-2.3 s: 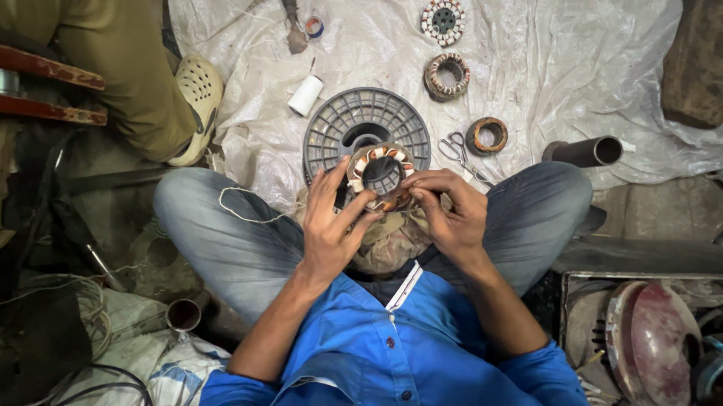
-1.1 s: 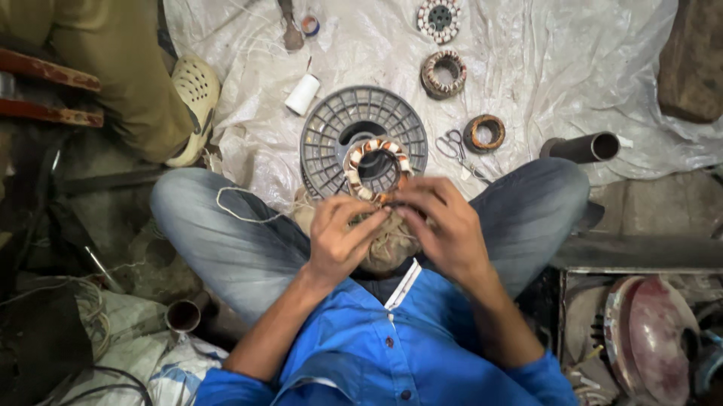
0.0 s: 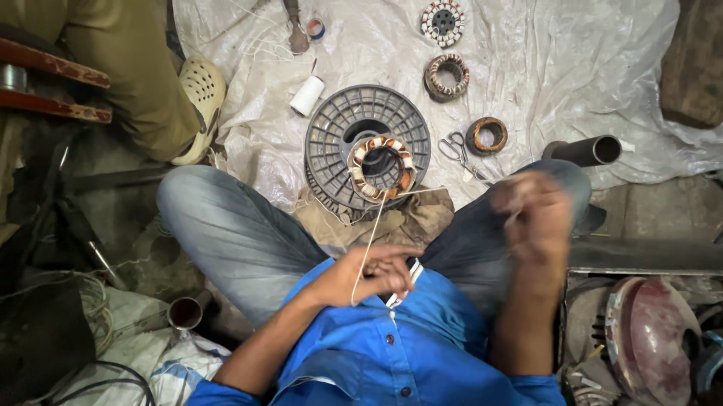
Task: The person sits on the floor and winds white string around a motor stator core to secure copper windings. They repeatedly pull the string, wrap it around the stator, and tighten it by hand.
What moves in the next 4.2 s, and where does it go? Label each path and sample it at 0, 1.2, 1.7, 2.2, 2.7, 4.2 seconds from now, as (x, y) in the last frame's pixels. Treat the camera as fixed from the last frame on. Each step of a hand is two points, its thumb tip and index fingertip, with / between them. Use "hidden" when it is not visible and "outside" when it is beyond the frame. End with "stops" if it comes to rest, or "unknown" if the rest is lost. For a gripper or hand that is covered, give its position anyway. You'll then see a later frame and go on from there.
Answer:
white string: (371, 239) (375, 216) (376, 210) (375, 211) (375, 216) (362, 236)
left hand: (398, 279)/(416, 259) (363, 227)/(384, 238) (374, 232)/(385, 233) (370, 233)/(382, 233) (372, 241)/(383, 238) (344, 286)/(366, 288)
right hand: (518, 182)/(514, 182) (403, 221)/(412, 211) (486, 181)/(505, 152) (482, 183)/(483, 180) (408, 203)/(419, 188) (433, 212)/(437, 199)

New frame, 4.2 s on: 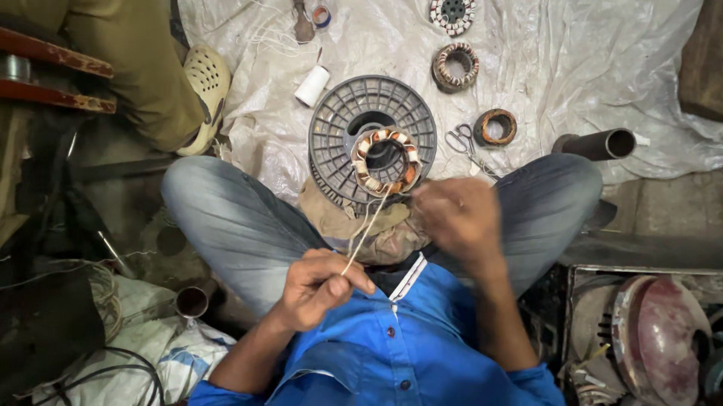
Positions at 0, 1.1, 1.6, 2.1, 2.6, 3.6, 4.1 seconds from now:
white string: (364, 235) (357, 195) (375, 200) (370, 218) (380, 209) (351, 136) (341, 132)
left hand: (344, 285)/(366, 287) (363, 116)/(350, 82) (344, 181)/(330, 168) (352, 231)/(347, 224) (368, 233)/(382, 212) (256, 104)/(252, 84) (371, 204)/(369, 179)
right hand: (436, 211)/(440, 198) (367, 251)/(361, 239) (389, 246)/(392, 237) (380, 245)/(382, 234) (374, 254)/(377, 244) (388, 212)/(389, 205) (386, 220)/(378, 206)

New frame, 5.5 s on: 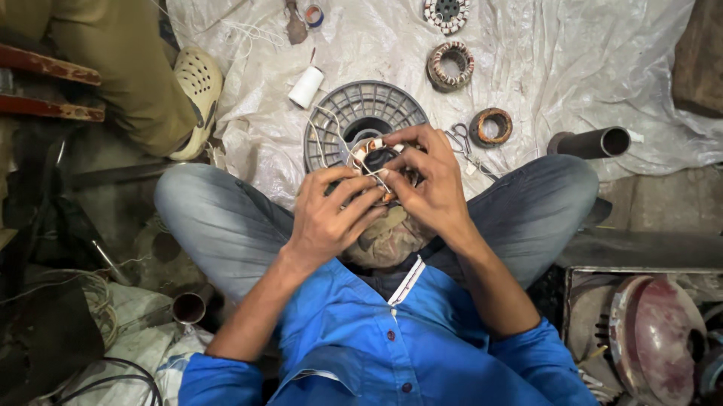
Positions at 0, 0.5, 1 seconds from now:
white string: (348, 152) (335, 141) (353, 149)
left hand: (383, 212)/(381, 192) (379, 209)/(378, 187) (381, 197)/(381, 176)
right hand: (387, 174)/(393, 169) (396, 172)/(402, 158) (421, 195)/(429, 189)

